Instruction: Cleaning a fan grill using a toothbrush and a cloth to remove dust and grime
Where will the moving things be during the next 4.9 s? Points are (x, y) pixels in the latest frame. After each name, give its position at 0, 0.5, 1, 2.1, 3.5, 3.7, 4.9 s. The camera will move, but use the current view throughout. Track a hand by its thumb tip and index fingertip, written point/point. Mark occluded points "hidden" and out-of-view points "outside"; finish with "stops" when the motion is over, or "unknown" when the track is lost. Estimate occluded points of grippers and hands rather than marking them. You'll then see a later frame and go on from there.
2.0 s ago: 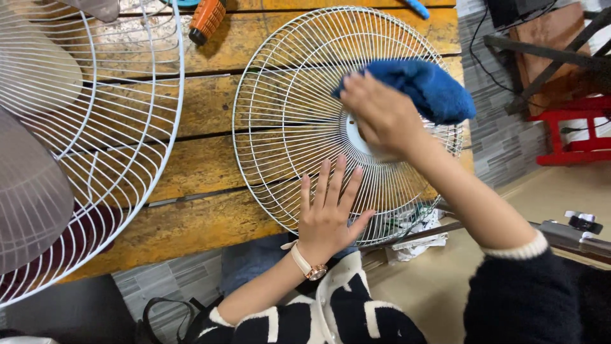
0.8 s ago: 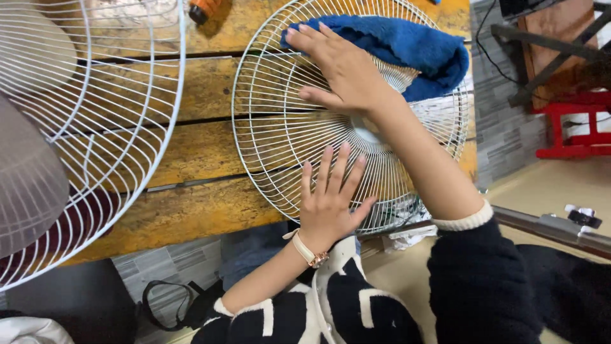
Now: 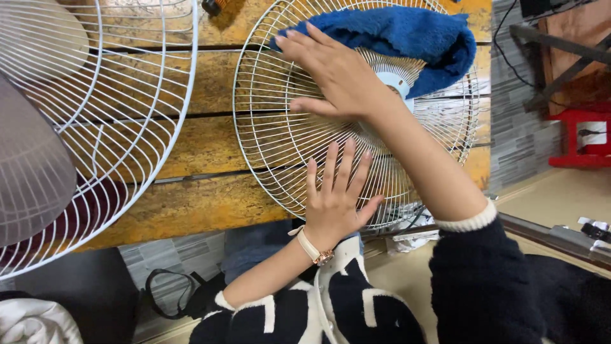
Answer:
blue cloth: (401, 36) (409, 41) (410, 52) hidden (409, 131) (406, 132) (409, 127)
round white wire fan grill: (361, 105) (358, 104) (361, 109) (363, 102) (331, 102) stops
left hand: (383, 192)/(367, 152) (383, 192)/(369, 153) (382, 198)/(367, 162) (349, 228)/(360, 212) (302, 230)/(308, 219) stops
right hand: (287, 108)/(283, 52) (319, 126)/(312, 61) (317, 149)/(315, 83) unknown

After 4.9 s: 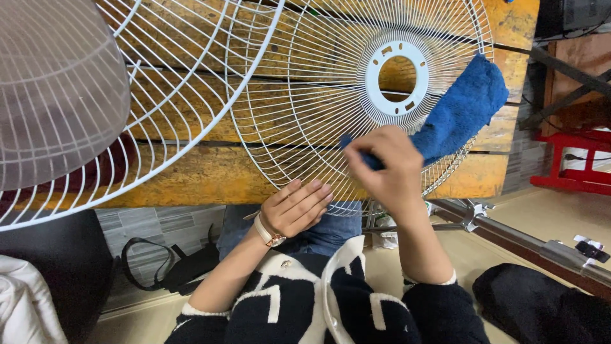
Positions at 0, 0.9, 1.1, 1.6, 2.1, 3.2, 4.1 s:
blue cloth: (458, 113) (457, 120) (459, 116) (474, 103) (486, 125) (506, 123) (489, 130)
right hand: (348, 148)/(350, 148) (336, 164)/(340, 165) (339, 160)/(343, 161) (397, 129)/(397, 136) (367, 173)/(370, 176) (400, 139)/(406, 125) (386, 161)/(381, 148)

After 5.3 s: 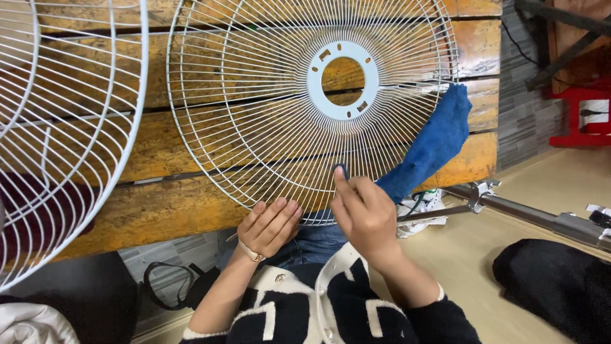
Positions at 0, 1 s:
right hand: (343, 186)/(335, 171) (349, 148)/(342, 132)

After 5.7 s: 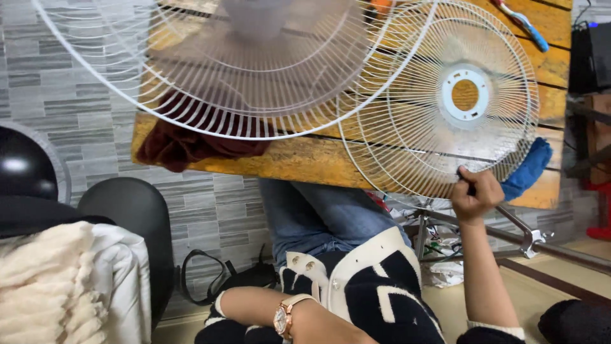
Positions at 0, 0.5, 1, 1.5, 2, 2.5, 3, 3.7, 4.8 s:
blue cloth: (525, 170) (522, 173) (523, 180) (537, 185) (554, 191) (557, 182) (550, 185) (541, 182) (555, 130)
right hand: (467, 177)/(462, 174) (456, 180)/(448, 177) (455, 183)/(446, 179) (456, 185)/(452, 182) (466, 192)/(464, 181) (468, 187)/(466, 179) (459, 189)/(457, 180) (455, 184)/(450, 180) (467, 109)/(464, 101)

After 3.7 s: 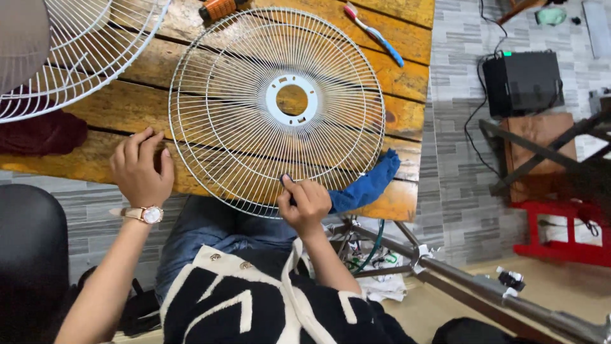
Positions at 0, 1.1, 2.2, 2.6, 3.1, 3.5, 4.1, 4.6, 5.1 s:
blue cloth: (366, 186) (347, 134) (345, 147) (344, 134) (339, 126) (338, 125) (328, 133) (371, 155) (380, 154)
left hand: (165, 151)/(163, 135) (255, 166)/(254, 145) (246, 170)/(250, 150) (248, 166)/(253, 146) (249, 166)/(254, 146) (250, 165)/(255, 145) (254, 176)/(256, 155) (270, 184)/(270, 162) (281, 172)/(285, 151)
right hand: (290, 187)/(286, 184) (279, 113)/(281, 105) (265, 124)/(268, 117) (268, 119)/(269, 113) (266, 113)/(268, 110) (265, 112)/(267, 110) (322, 122)/(332, 121) (391, 138)/(396, 138) (332, 152)/(329, 145)

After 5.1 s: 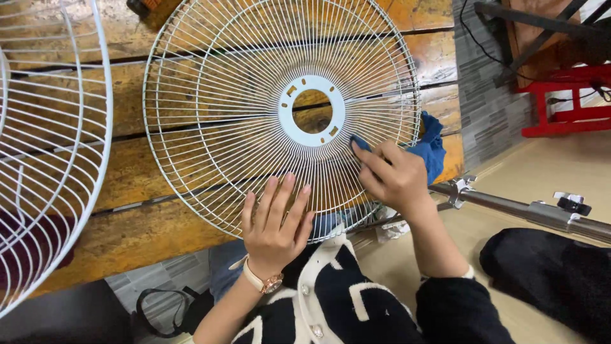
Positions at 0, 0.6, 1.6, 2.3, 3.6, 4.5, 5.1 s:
right hand: (363, 159)/(357, 152) (365, 171)/(356, 160) (363, 173)/(358, 170) (355, 169)/(349, 161) (354, 174)/(345, 170) (348, 177)/(341, 164) (437, 95)/(436, 97)

